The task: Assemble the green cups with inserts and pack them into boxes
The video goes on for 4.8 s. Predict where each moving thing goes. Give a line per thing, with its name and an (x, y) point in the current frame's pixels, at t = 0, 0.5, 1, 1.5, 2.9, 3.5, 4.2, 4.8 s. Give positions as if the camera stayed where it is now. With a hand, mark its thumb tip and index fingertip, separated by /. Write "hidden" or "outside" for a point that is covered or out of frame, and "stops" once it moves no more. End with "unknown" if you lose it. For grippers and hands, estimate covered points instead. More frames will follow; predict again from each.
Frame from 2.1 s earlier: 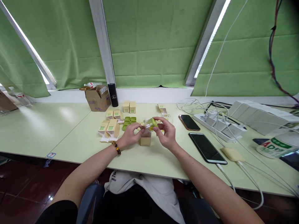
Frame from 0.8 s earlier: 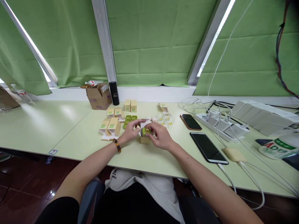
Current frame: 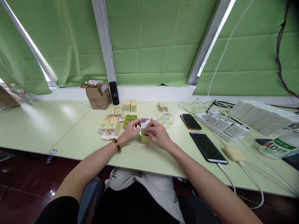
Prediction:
left hand: (139, 130)/(146, 121) (141, 127)/(145, 123) (142, 128)/(140, 121) (143, 130)/(144, 124) (143, 133)/(141, 134) (143, 136)/(140, 137) (141, 127)/(141, 130) (140, 122)/(136, 130)
right hand: (147, 131)/(145, 135) (153, 126)/(152, 121) (149, 128)/(150, 121) (147, 130)/(148, 123) (149, 133)/(150, 134) (151, 136)/(151, 137) (151, 137)/(148, 132) (153, 133)/(150, 125)

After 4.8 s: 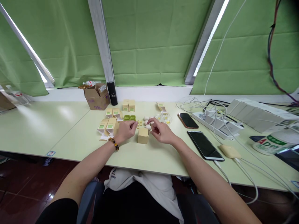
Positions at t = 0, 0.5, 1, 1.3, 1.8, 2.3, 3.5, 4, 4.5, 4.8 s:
yellow cardboard box: (143, 136) (142, 135) (144, 135) (144, 135) (143, 134) (141, 107) (139, 106) stops
left hand: (138, 122)/(135, 130) (140, 124)/(133, 133) (139, 123)/(137, 127) (148, 136)/(147, 125) (141, 133)/(148, 127) (139, 110)/(143, 104) (145, 118)/(144, 111) (146, 113)/(144, 104) (148, 110)/(144, 105) (142, 101)/(143, 98)
right hand: (152, 133)/(148, 125) (152, 133)/(147, 126) (155, 129)/(151, 124) (157, 127)/(153, 122) (157, 127)/(153, 121) (156, 127)/(152, 121) (152, 129)/(148, 123) stops

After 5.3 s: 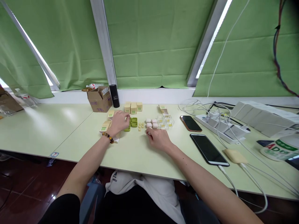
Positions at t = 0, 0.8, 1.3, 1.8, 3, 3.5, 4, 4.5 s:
green plastic cup: (127, 129) (131, 128) (150, 125) (148, 126) (135, 116) (138, 118) (140, 120) (143, 125)
small yellow insert: hidden hidden hidden hidden hidden hidden (144, 130) (152, 123)
left hand: (128, 117)/(129, 120) (127, 128)/(127, 132) (147, 127)/(146, 129) (144, 126)/(141, 130) (137, 118)/(137, 116) (138, 120)/(140, 114) (139, 121)/(142, 116) (143, 125)/(146, 120)
right hand: (150, 134)/(148, 134) (149, 135)/(147, 134) (150, 130)/(153, 120) (149, 129)/(150, 121) (144, 136)/(139, 133) (141, 138)/(139, 135) (145, 131)/(143, 130) (155, 121)/(153, 122)

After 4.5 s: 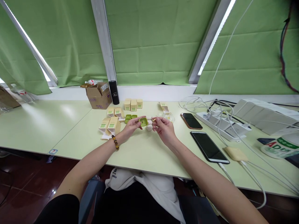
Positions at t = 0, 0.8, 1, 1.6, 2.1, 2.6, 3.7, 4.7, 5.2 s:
green plastic cup: (143, 122) (146, 125) (146, 125) (147, 126) (147, 128) (145, 123) (147, 125) (147, 123) (148, 122)
small yellow insert: (153, 120) (148, 123) (148, 125) hidden hidden hidden hidden (143, 123) hidden
left hand: (143, 123)/(146, 117) (145, 125)/(149, 120) (146, 126)/(150, 121) (146, 128)/(151, 123) (147, 129)/(151, 125) (145, 125)/(146, 119) (143, 123)/(142, 125) (143, 122)/(140, 124) (139, 120)/(138, 120)
right hand: (156, 118)/(153, 120) (150, 125)/(148, 124) (149, 125)/(147, 125) (150, 126)/(147, 126) (149, 127)/(146, 129) (150, 128)/(147, 122) (148, 127)/(147, 120) (148, 127)/(148, 120) (150, 126)/(149, 118)

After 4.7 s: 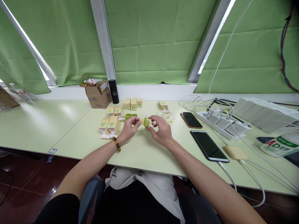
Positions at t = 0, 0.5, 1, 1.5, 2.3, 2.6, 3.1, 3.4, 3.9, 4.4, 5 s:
green plastic cup: (147, 123) (149, 121) (147, 122) (146, 122) (146, 122) (146, 120) (144, 124) (146, 121) (146, 123) (139, 116) (138, 116)
small yellow insert: (143, 123) hidden hidden hidden hidden hidden (143, 123) (147, 118) hidden hidden hidden
left hand: (143, 121)/(140, 123) (139, 119)/(138, 119) (146, 127)/(146, 117) (146, 126)/(146, 118) (146, 126)/(145, 118) (145, 123)/(143, 118) (141, 120)/(141, 130) (141, 121)/(141, 121) (145, 126)/(148, 119) (139, 118)/(141, 116) (138, 118)/(139, 118)

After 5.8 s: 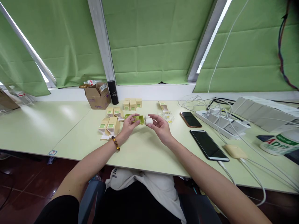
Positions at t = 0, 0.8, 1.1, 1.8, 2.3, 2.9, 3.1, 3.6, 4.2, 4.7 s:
left hand: (141, 120)/(139, 115) (145, 122)/(141, 117) (145, 124)/(141, 118) (146, 126)/(142, 120) (147, 127)/(143, 121) (146, 125)/(144, 118) (147, 126)/(144, 119) (148, 128)/(145, 120) (146, 125)/(144, 115) (145, 124)/(149, 122)
right hand: (147, 124)/(149, 116) (147, 122)/(146, 118) (146, 123)/(146, 119) (146, 124)/(144, 121) (146, 125)/(144, 123) (147, 123)/(145, 120) (147, 122)/(145, 121) (148, 121)/(146, 121) (146, 123)/(145, 121) (145, 127)/(143, 121)

